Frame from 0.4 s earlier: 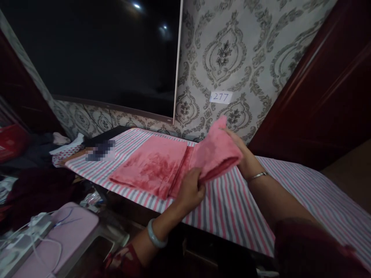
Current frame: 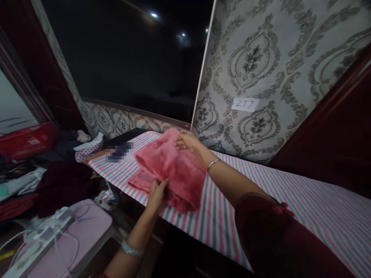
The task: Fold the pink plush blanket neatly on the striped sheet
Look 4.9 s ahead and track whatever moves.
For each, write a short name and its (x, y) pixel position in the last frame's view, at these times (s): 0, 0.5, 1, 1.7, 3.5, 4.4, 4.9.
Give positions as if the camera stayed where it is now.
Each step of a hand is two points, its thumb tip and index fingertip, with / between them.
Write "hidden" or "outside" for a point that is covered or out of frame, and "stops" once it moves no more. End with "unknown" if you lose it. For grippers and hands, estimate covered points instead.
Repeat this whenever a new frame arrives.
pink plush blanket: (169, 168) (174, 171) (173, 170) (227, 199) (234, 195) (237, 193) (233, 196)
left hand: (170, 178)/(166, 177) (146, 170)/(146, 167) (147, 162)/(145, 163) (215, 235)/(201, 200) (201, 187)/(194, 180) (186, 196)/(199, 188) (222, 169)/(219, 156)
right hand: (176, 136)/(178, 134) (207, 171)/(209, 168) (198, 175)/(197, 176) (257, 179)/(253, 173) (280, 200)/(283, 199) (295, 249)/(276, 219) (262, 182)/(262, 168)

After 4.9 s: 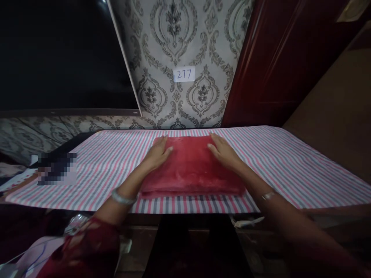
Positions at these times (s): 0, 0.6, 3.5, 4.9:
left hand: (172, 147)/(169, 135) (174, 144)/(170, 140) (192, 173)/(186, 159) (187, 167)/(184, 155)
right hand: (207, 145)/(207, 133) (196, 144)/(200, 140) (202, 161)/(200, 152) (198, 157)/(198, 147)

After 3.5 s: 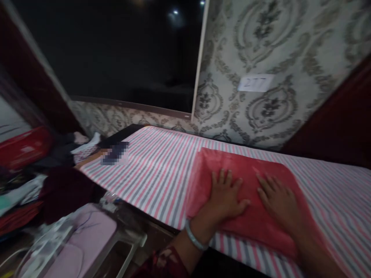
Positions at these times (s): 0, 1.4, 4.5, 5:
pink plush blanket: (249, 197) (249, 197) (227, 177) (231, 188)
left hand: (253, 203)/(242, 180) (241, 190)/(238, 174) (192, 145)/(189, 139) (209, 225)/(211, 222)
right hand: (260, 188)/(257, 176) (258, 183)/(258, 169) (309, 204)/(304, 198) (294, 247)/(279, 235)

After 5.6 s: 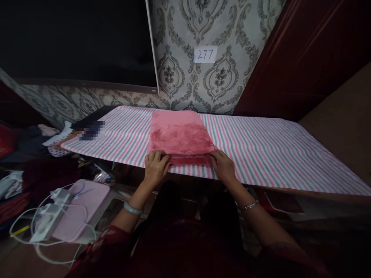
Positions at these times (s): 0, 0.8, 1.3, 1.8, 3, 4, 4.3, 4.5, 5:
left hand: (170, 161)/(169, 157) (175, 160)/(175, 157) (173, 152)/(172, 154) (175, 160)/(174, 155) (166, 159)/(171, 158) (155, 160)/(157, 159) (154, 165)/(157, 161) (158, 167)/(161, 162) (173, 159)/(174, 156)
right hand: (211, 157)/(207, 155) (210, 154)/(208, 152) (212, 145)/(206, 144) (208, 153)/(203, 149) (210, 156)/(204, 155) (211, 158)/(206, 157) (212, 159)/(205, 157) (211, 159)/(205, 155) (212, 157)/(205, 154)

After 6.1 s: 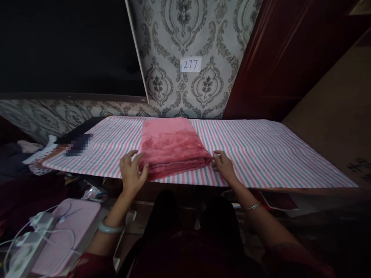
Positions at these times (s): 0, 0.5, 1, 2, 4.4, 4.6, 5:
pink plush blanket: (172, 147) (170, 147) (182, 149) (181, 145) (180, 149) (182, 147) (183, 147)
left hand: (146, 163)/(144, 154) (150, 154)/(145, 148) (178, 172)/(163, 161) (146, 129)/(140, 127) (155, 126)/(152, 128) (154, 123)/(153, 125) (156, 126)/(153, 129)
right hand: (213, 154)/(212, 153) (201, 152)/(203, 146) (225, 146)/(229, 147) (216, 133)/(229, 124) (205, 132)/(207, 133) (207, 131)/(208, 131) (208, 133)/(209, 133)

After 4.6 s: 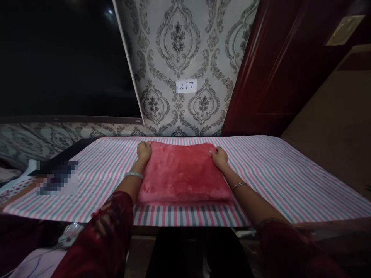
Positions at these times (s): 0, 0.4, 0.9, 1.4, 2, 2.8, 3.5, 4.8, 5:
left hand: (151, 146)/(150, 148) (153, 149)/(151, 152) (171, 186)/(170, 170) (172, 190)/(169, 173) (169, 177)/(164, 163) (176, 164)/(171, 153) (178, 160)/(174, 151) (168, 156)/(163, 150) (177, 169)/(174, 161)
right hand: (209, 152)/(210, 152) (211, 154)/(212, 154) (212, 195)/(197, 179) (220, 198)/(202, 188) (185, 174)/(185, 159) (188, 155)/(189, 148) (190, 156)/(193, 149) stops

